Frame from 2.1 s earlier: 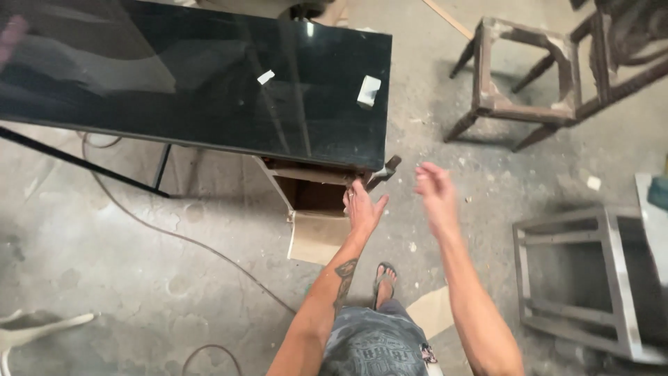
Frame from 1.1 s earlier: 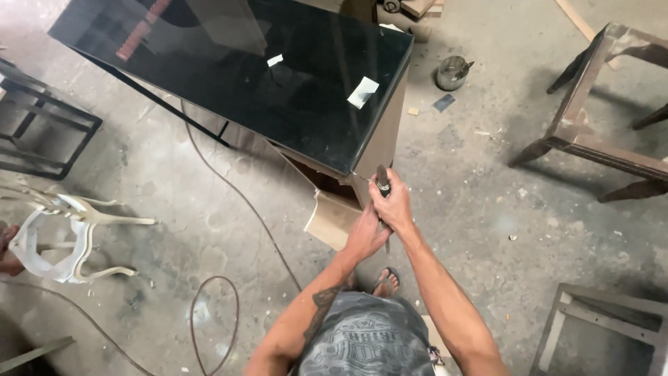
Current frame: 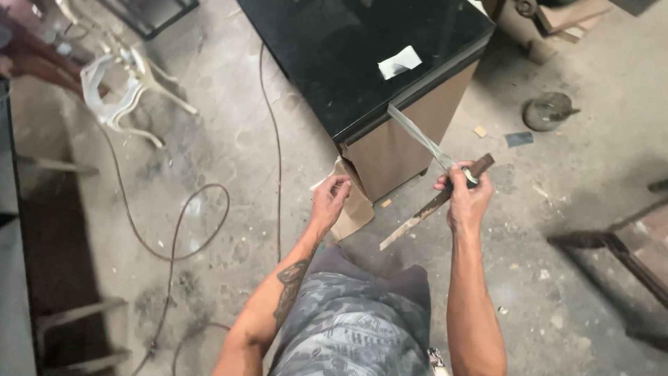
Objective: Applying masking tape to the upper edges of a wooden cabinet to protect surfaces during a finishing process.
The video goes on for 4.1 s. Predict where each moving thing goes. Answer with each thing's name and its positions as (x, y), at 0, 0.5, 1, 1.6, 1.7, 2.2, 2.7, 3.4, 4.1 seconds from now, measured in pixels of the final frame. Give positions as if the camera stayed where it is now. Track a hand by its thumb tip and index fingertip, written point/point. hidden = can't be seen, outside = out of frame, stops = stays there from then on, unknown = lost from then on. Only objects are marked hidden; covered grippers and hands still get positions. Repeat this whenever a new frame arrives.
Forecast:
long wooden-handled knife with masking tape wound on it: (459, 184) (467, 178) (498, 174) (605, 164) (620, 160) outside outside outside outside
left hand: (349, 183)/(350, 178) (360, 145)/(351, 148) (355, 137)/(348, 147) (356, 135)/(351, 151) (357, 135)/(351, 151) (356, 135)/(349, 152) (355, 135)/(349, 152) (354, 140)/(347, 150) (439, 140)/(439, 140)
right hand: (452, 166)/(458, 164) (461, 163)/(466, 159) (488, 157)/(494, 153) (597, 145)/(600, 148) (611, 140)/(614, 143) outside outside outside outside

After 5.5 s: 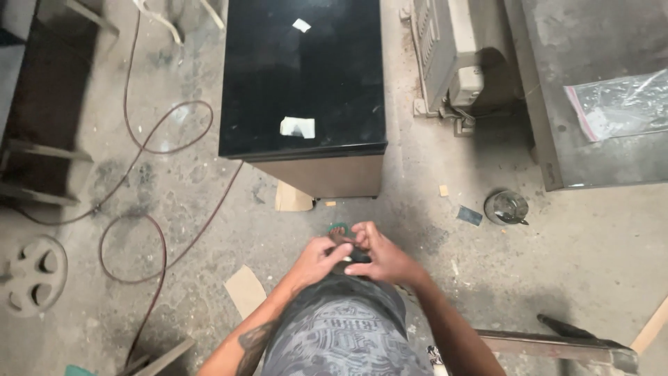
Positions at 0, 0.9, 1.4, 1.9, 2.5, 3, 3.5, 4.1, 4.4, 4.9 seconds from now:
long wooden-handled knife with masking tape wound on it: (357, 256) (322, 251) (322, 253) (311, 256) (300, 250) (290, 250) (302, 247) (307, 245) stops
black-painted masking tape strip: (371, 151) (379, 152) (340, 175) (338, 181) (359, 160) (363, 156) (370, 153) stops
left hand: (353, 246)/(352, 254) (310, 244)/(317, 247) (312, 246)/(312, 259) (303, 245)/(303, 257) (294, 240)/(300, 239) (285, 240)/(291, 241) (295, 238)/(296, 244) (302, 236)/(304, 242) stops
right hand: (347, 268)/(353, 229) (386, 161)/(385, 159) (341, 201)/(338, 200) (343, 204)/(346, 198) (387, 166)/(394, 166) (394, 152)/(402, 158) (396, 146)/(403, 152) stops

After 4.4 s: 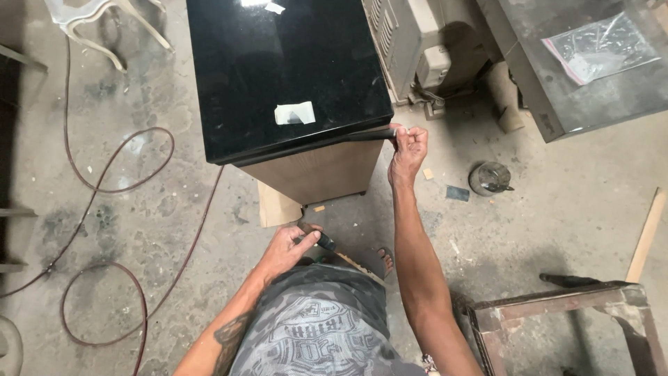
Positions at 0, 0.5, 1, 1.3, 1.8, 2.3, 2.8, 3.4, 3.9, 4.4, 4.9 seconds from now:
long wooden-handled knife with masking tape wound on it: (327, 242) (326, 242) (323, 242) (316, 247) (300, 244) (295, 243) (297, 241) (300, 242) (322, 237) (390, 231) (458, 232)
black-painted masking tape strip: (375, 134) (375, 133) (375, 132) (373, 134) (376, 132) (378, 133) (380, 130) (387, 133) (362, 140) stops
left hand: (321, 234)/(323, 240) (320, 233)/(322, 240) (317, 235)/(320, 239) (311, 236)/(315, 239) (293, 234)/(299, 238) (292, 230)/(291, 249) (292, 231)/(291, 249) (290, 231)/(298, 238) (306, 226)/(310, 235) (296, 259)/(302, 252) (290, 268)/(294, 262)
right hand: (403, 125)/(409, 131) (401, 122)/(407, 127) (404, 132)/(422, 134) (350, 142)/(354, 144) (368, 133)/(370, 142) (414, 133)/(411, 140) (395, 128)/(400, 123) (394, 122)/(392, 122) (309, 257)/(313, 227) (368, 235)/(381, 241) (437, 208)/(439, 223)

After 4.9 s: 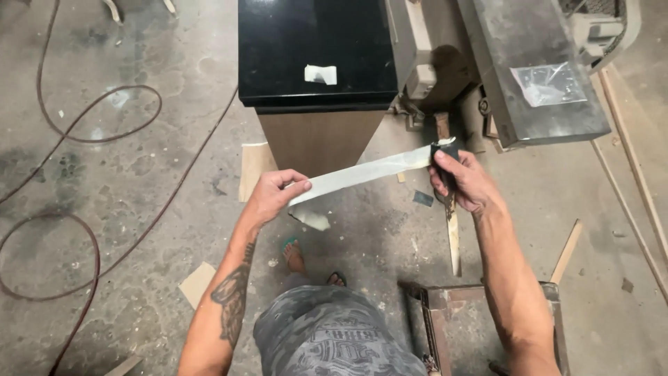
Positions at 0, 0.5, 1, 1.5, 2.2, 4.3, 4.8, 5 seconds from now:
long wooden-handled knife with masking tape wound on it: (447, 172) (477, 160) (347, 191) (265, 129) (216, 98) hidden hidden hidden
left hand: (310, 185)/(313, 182) (303, 169)/(296, 155) (351, 169)/(342, 170) (273, 121)/(266, 121) (214, 99)/(209, 106) unknown
right hand: (434, 152)/(434, 165) (462, 140)/(455, 157) (336, 212)/(336, 173) (366, 182)/(364, 179) (411, 110)/(412, 114) (435, 128)/(437, 137) (400, 114)/(409, 121) (373, 130)/(382, 133)

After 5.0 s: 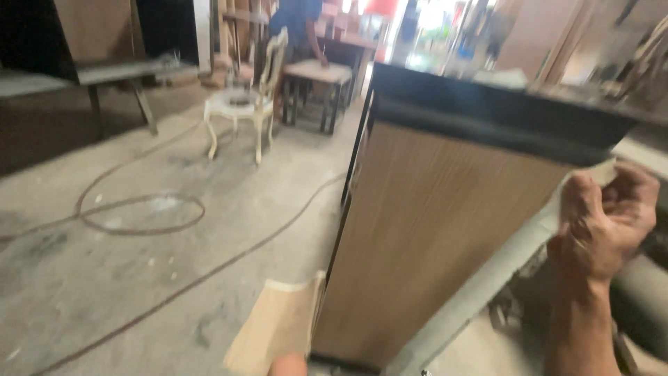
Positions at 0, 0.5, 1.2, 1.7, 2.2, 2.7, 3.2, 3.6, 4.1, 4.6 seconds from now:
long wooden-handled knife with masking tape wound on it: hidden outside outside outside outside outside outside outside outside (380, 321)
right hand: (587, 170)/(616, 172) (473, 198)/(493, 188) (379, 348)/(388, 319) outside outside outside outside outside outside (377, 342)/(376, 333)

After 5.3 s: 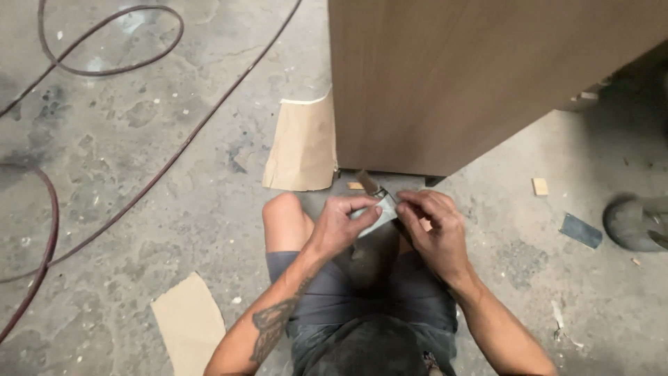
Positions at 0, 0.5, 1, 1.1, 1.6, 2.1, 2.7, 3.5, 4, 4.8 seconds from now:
long wooden-handled knife with masking tape wound on it: (386, 203) (401, 199) (398, 199) (393, 203) (397, 196) (414, 214) (414, 203) (433, 202) (478, 178) (627, 140)
left hand: (379, 212)/(385, 208) (400, 221)/(409, 215) (395, 217)/(405, 211) (394, 218)/(405, 213) (401, 215)/(411, 210) (387, 207)/(394, 207) (403, 217)/(409, 219) (371, 188)/(370, 189) (411, 174)/(419, 175) (535, 146)/(518, 165)
right hand: (398, 207)/(400, 199) (400, 214)/(407, 221) (403, 210)/(407, 217) (402, 212)/(404, 217) (410, 208)/(412, 210) (453, 199)/(450, 197) (427, 211)/(426, 217) (449, 199)/(449, 193) (503, 180)/(493, 174) outside/(660, 142)

